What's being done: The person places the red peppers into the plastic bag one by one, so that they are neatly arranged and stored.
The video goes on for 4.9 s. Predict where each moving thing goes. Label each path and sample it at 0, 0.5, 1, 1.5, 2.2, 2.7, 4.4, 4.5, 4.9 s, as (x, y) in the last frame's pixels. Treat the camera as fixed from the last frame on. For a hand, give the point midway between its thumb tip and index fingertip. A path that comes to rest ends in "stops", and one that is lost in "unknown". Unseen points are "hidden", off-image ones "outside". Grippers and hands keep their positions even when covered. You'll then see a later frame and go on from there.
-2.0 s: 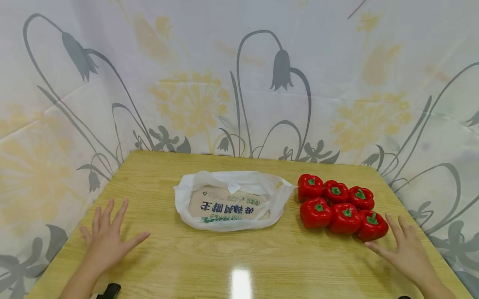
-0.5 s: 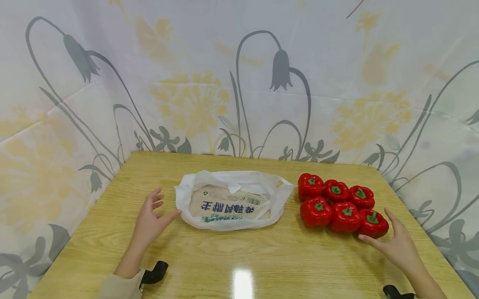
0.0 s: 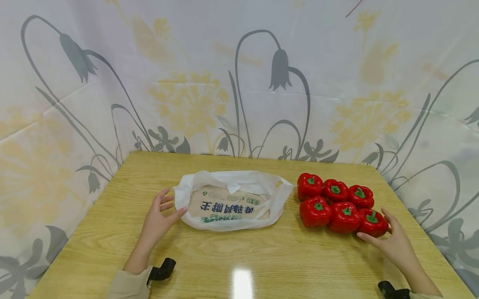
red bell pepper: (372, 224) (373, 223) (373, 223) (374, 223) (377, 221) (380, 218) (366, 202) (364, 202) (356, 199)
right hand: (372, 219) (372, 217) (371, 217) (372, 217) (375, 214) (381, 210) (366, 197) (364, 197) (356, 195)

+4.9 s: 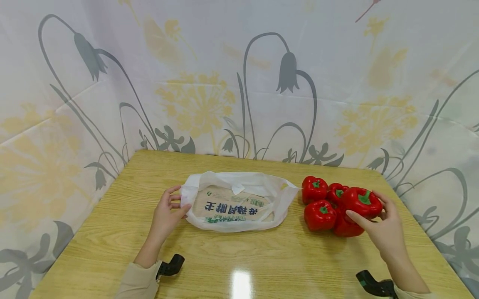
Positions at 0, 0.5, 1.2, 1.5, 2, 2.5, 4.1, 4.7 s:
red bell pepper: (362, 203) (350, 201) (335, 199) (328, 198) (319, 198) (310, 196) (273, 193) (260, 192)
right hand: (362, 199) (352, 196) (337, 194) (331, 193) (322, 193) (312, 191) (274, 190) (261, 189)

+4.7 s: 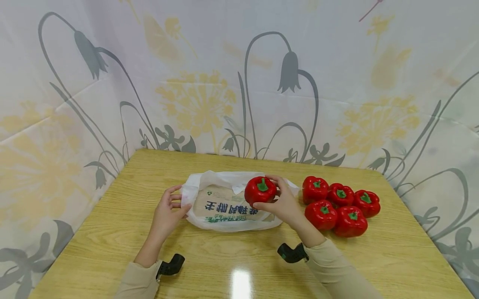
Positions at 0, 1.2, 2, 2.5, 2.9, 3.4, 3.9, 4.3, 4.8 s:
red bell pepper: (260, 192) (241, 187) (231, 180) (223, 181) (220, 185) (217, 188) stops
right hand: (262, 188) (242, 184) (233, 177) (226, 179) (223, 185) (221, 187) (222, 183) (227, 181) (239, 182)

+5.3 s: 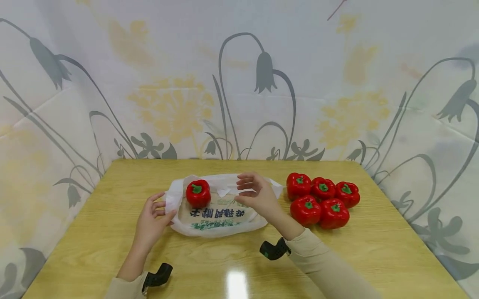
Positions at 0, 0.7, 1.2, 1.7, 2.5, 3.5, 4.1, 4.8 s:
right hand: (239, 187) (267, 190) (283, 195) (296, 198) (309, 195) (326, 203) (331, 206) (333, 210)

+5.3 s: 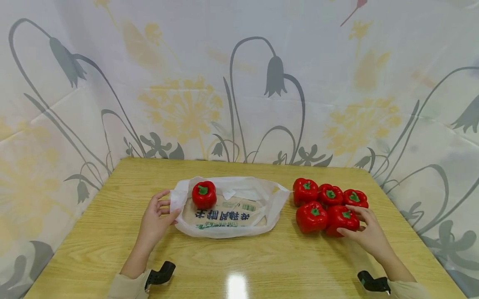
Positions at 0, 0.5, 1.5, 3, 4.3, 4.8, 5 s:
red bell pepper: (342, 220) (349, 214) (347, 206) (325, 200) (299, 195) (291, 194) (286, 195)
right hand: (341, 215) (349, 211) (349, 202) (330, 196) (305, 190) (294, 189) (288, 188)

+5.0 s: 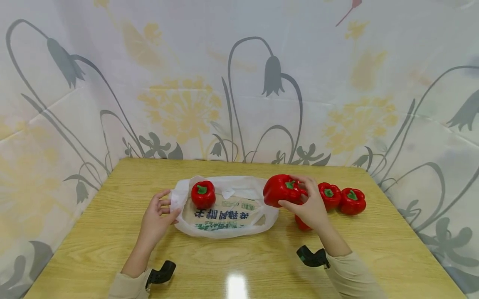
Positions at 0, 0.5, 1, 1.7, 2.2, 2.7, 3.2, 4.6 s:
red bell pepper: (283, 191) (268, 190) (257, 187) (245, 181) (239, 181) (233, 186) (228, 190) (227, 190)
right hand: (286, 187) (272, 185) (260, 183) (248, 178) (241, 177) (233, 181) (228, 186) (236, 185)

